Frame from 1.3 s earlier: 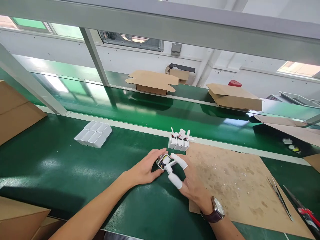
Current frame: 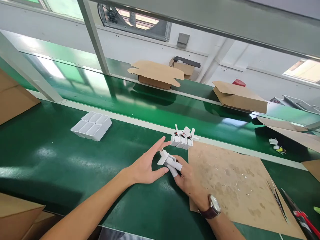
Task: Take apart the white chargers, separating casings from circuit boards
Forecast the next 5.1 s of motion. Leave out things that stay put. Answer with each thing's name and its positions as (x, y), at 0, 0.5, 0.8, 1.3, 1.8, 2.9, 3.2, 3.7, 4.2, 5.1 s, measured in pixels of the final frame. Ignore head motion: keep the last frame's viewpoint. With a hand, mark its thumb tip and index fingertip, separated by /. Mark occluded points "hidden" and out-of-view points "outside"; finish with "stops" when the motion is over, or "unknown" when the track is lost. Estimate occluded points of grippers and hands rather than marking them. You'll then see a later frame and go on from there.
white charger casing: (169, 162) (167, 162) (167, 161) (167, 162) (168, 165) (161, 164) (157, 145) (166, 139) stops
circuit board with white plug cap: (166, 159) (165, 158) (165, 158) (165, 158) hidden (163, 159) (157, 139) hidden hidden hidden
white charger casing: (94, 132) (94, 132) (94, 132) (94, 132) (94, 132) (94, 132) (94, 132) (94, 132) (94, 132) (154, 152)
left hand: (164, 169)/(163, 138) (162, 164)/(164, 142) (162, 164)/(163, 142) (162, 164)/(165, 143) (169, 175)/(171, 150) (164, 167)/(164, 142) (159, 150)/(155, 130) (167, 146)/(165, 128) (148, 147)/(149, 136) (159, 155)/(157, 149)
right hand: (172, 167)/(166, 158) (170, 167)/(166, 156) (170, 167)/(166, 157) (171, 167)/(167, 157) (175, 160)/(165, 160) (168, 168)/(164, 162) (193, 152)/(193, 144) (189, 153)/(190, 142) (183, 160)/(177, 152) (200, 152)/(196, 141)

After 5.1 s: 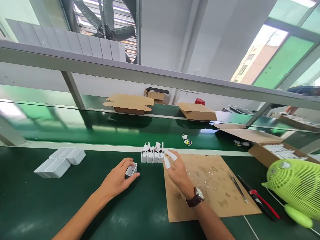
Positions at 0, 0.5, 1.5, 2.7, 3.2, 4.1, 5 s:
white charger casing: (131, 171) (133, 172) (135, 172) (134, 173) (134, 171) (136, 178) (137, 178)
circuit board with white plug cap: (187, 142) (181, 156) (167, 189) (145, 178) (146, 168) (142, 172) (143, 172)
left hand: (134, 172)/(133, 168) (134, 179)/(135, 160) (135, 180)/(135, 162) (128, 177)/(133, 161) (136, 177)/(131, 159) (135, 183)/(139, 162) (135, 183)/(140, 162)

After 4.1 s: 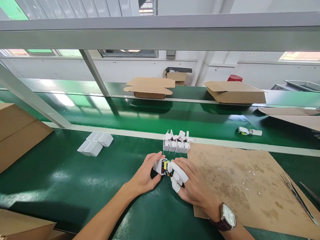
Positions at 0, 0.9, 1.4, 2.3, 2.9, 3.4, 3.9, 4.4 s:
white charger casing: (159, 167) (160, 167) (164, 170) (159, 167) (163, 167) (163, 168) (165, 171) (163, 168)
circuit board with white plug cap: (166, 167) (167, 167) (165, 171) (157, 167) (158, 166) (158, 166) (167, 156) (168, 155)
left hand: (158, 171)/(162, 152) (158, 172)/(163, 153) (164, 176)/(164, 155) (164, 175)/(155, 147) (161, 169)/(157, 150) (162, 169)/(157, 151) (167, 180)/(161, 157) (165, 176)/(159, 155)
right hand: (178, 175)/(170, 160) (178, 175)/(171, 160) (173, 177)/(170, 163) (166, 173)/(158, 168) (167, 174)/(161, 165) (166, 174)/(161, 165) (170, 165)/(163, 166) (170, 167)/(163, 164)

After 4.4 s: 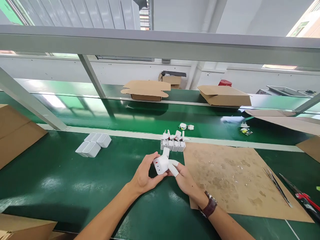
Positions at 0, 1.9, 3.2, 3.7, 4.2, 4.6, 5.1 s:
white charger casing: (161, 165) hidden hidden hidden (158, 183) (158, 145) (155, 126)
circuit board with white plug cap: (183, 127) (180, 123) (206, 168) (206, 168) (206, 168) (206, 168) hidden
circuit board with white plug cap: (246, 131) (246, 131) (214, 125) (230, 147) (217, 171) stops
row of white chargers: (173, 143) (173, 143) (173, 143) (173, 143) (173, 143) (173, 143) (167, 124)
left hand: (163, 172)/(158, 153) (179, 121)/(179, 120) (213, 134)/(216, 130) (231, 151)/(238, 152) (209, 163)/(214, 154) (155, 148)/(149, 136) (159, 131)/(152, 121)

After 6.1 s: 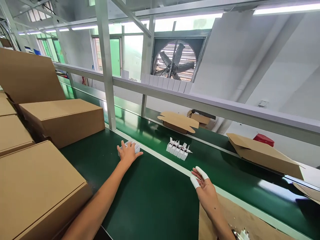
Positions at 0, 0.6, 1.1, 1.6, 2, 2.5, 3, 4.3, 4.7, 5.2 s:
white charger casing: (137, 148) (146, 153) (158, 162) (170, 181) (171, 184) (169, 183) (173, 190) (174, 191) (173, 191) (175, 194)
circuit board with white plug cap: hidden (226, 230) (226, 227) (211, 211) (186, 197) (179, 198) (184, 192) (179, 195) stops
left hand: (141, 151)/(136, 144) (148, 155)/(140, 153) (158, 164)/(157, 167) (172, 186)/(175, 179) (171, 191)/(175, 176) (170, 188)/(172, 168) (172, 196)/(179, 182) (173, 194)/(183, 182) (173, 195)/(182, 183) (176, 201)/(183, 185)
right hand: (191, 175)/(194, 167) (232, 215)/(228, 201) (226, 223)/(221, 211) (209, 215)/(211, 202) (188, 205)/(185, 186) (186, 206)/(183, 191) (193, 202)/(195, 185) (189, 203)/(189, 184) (188, 203)/(190, 183) (186, 205)/(188, 185)

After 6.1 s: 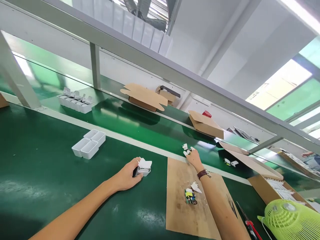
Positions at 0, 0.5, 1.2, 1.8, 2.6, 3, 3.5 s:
circuit board with white plug cap: (145, 165) (143, 162) (146, 166) (146, 170) (145, 169) (150, 160) hidden
circuit board with white plug cap: (187, 151) (183, 168) (180, 176) stops
left hand: (141, 173)/(145, 168) (138, 170)/(146, 163) (141, 175)/(140, 148) (145, 175)/(142, 150) (144, 168)/(147, 161) (148, 178)/(144, 152) (150, 181)/(150, 159)
right hand: (182, 149)/(185, 148) (182, 169)/(180, 160) (148, 175)/(145, 165) (150, 177)/(145, 170) (149, 177)/(146, 167) (152, 174)/(149, 165) (153, 171)/(147, 168)

